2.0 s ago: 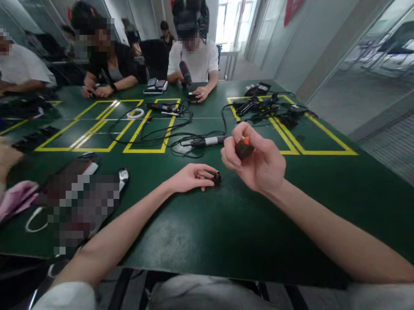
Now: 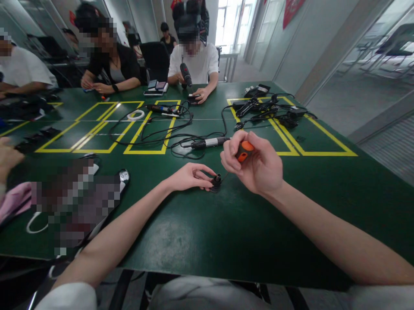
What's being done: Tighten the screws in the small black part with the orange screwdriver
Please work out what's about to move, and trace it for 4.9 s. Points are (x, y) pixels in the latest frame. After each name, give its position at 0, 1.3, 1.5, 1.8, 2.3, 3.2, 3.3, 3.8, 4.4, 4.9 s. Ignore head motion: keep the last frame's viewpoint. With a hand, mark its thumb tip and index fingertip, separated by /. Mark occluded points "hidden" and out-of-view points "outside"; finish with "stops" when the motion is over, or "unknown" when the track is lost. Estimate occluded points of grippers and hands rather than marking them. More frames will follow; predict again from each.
orange and black screwdriver: (244, 152) (245, 151) (243, 152) (244, 151) (244, 152) (240, 152) (238, 150) (231, 151) (231, 156) (227, 157)
right hand: (252, 124)/(236, 154) (257, 123)/(242, 152) (248, 131)/(240, 150) (256, 127)/(239, 149) (249, 133)/(240, 147) (246, 136)/(234, 146) (242, 134)/(233, 150) (210, 155)/(218, 158) (217, 173)/(219, 165) (220, 177)/(214, 166)

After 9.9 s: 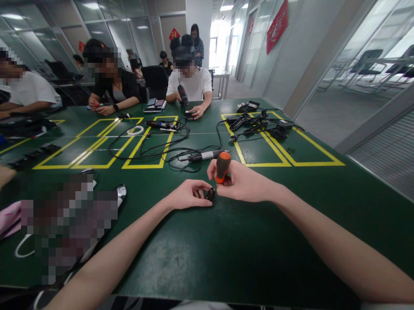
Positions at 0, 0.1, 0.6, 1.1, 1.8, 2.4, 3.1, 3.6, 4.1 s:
left hand: (214, 207)/(213, 195) (213, 208)/(213, 195) (213, 207)/(213, 195) (213, 207)/(214, 194) (214, 207)/(213, 194) (213, 208)/(213, 194) (204, 174)/(211, 177) (221, 170)/(221, 160) (214, 166)/(222, 145)
right hand: (216, 192)/(212, 184) (215, 191)/(213, 184) (217, 190)/(212, 182) (217, 191)/(213, 181) (219, 185)/(217, 181) (214, 194)/(220, 179) (214, 190)/(208, 174) (218, 188)/(211, 163) (220, 189)/(220, 180)

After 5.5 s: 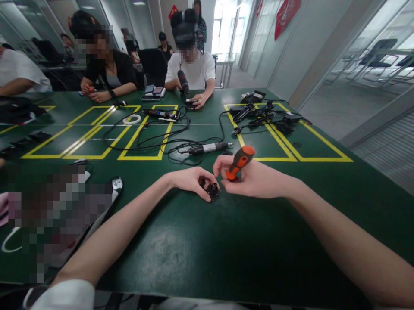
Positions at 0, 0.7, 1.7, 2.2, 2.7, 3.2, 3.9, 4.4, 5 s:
orange and black screwdriver: (237, 165) (226, 160) (230, 163) (231, 165) (233, 167) (235, 168) (233, 167) (228, 167) (227, 161)
left hand: (211, 203)/(215, 194) (211, 203)/(215, 192) (209, 200)/(211, 187) (209, 199)/(209, 189) (208, 200)/(210, 190) (210, 202)/(209, 187) (212, 203)/(207, 188) (212, 205)/(211, 188) (213, 201)/(216, 185)

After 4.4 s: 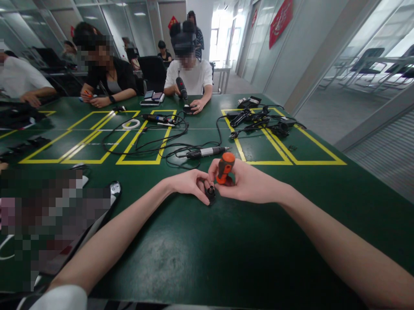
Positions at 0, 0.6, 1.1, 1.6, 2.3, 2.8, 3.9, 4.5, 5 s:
orange and black screwdriver: (224, 171) (223, 166) (226, 160) (226, 159) (230, 159) (230, 158) (240, 167) (230, 159) (228, 159)
left hand: (210, 209)/(208, 193) (210, 205)/(214, 189) (209, 207)/(211, 191) (209, 201)/(211, 197) (216, 209)/(216, 190) (212, 202)/(212, 184) (216, 203)/(211, 187) stops
right hand: (216, 191)/(214, 187) (215, 185)/(220, 183) (218, 186)/(218, 177) (216, 183)/(216, 172) (220, 180)/(214, 167) (217, 181)/(218, 178) (216, 183)/(217, 181) (216, 178)/(213, 178) (217, 180)/(212, 180)

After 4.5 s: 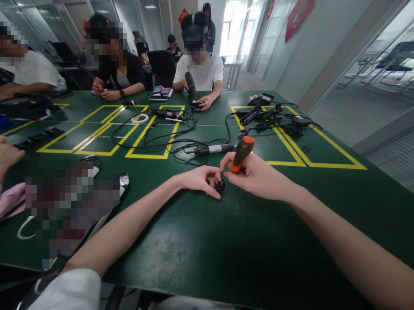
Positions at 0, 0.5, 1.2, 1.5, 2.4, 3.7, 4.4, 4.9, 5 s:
orange and black screwdriver: (241, 157) (239, 156) (248, 161) (247, 162) (250, 164) (253, 174) (251, 170) (258, 179) (251, 177)
left hand: (222, 202)/(218, 185) (222, 202)/(218, 185) (217, 198)/(220, 183) (217, 194)/(220, 182) (224, 200)/(222, 180) (227, 200)/(224, 189) (222, 196)/(224, 187) stops
right hand: (225, 176)/(222, 175) (226, 178)/(221, 177) (231, 183)/(223, 178) (226, 179)/(223, 176) (229, 179)/(228, 175) (231, 179)/(234, 186) (231, 179)/(233, 185) (232, 182)/(237, 188) (230, 182)/(234, 187)

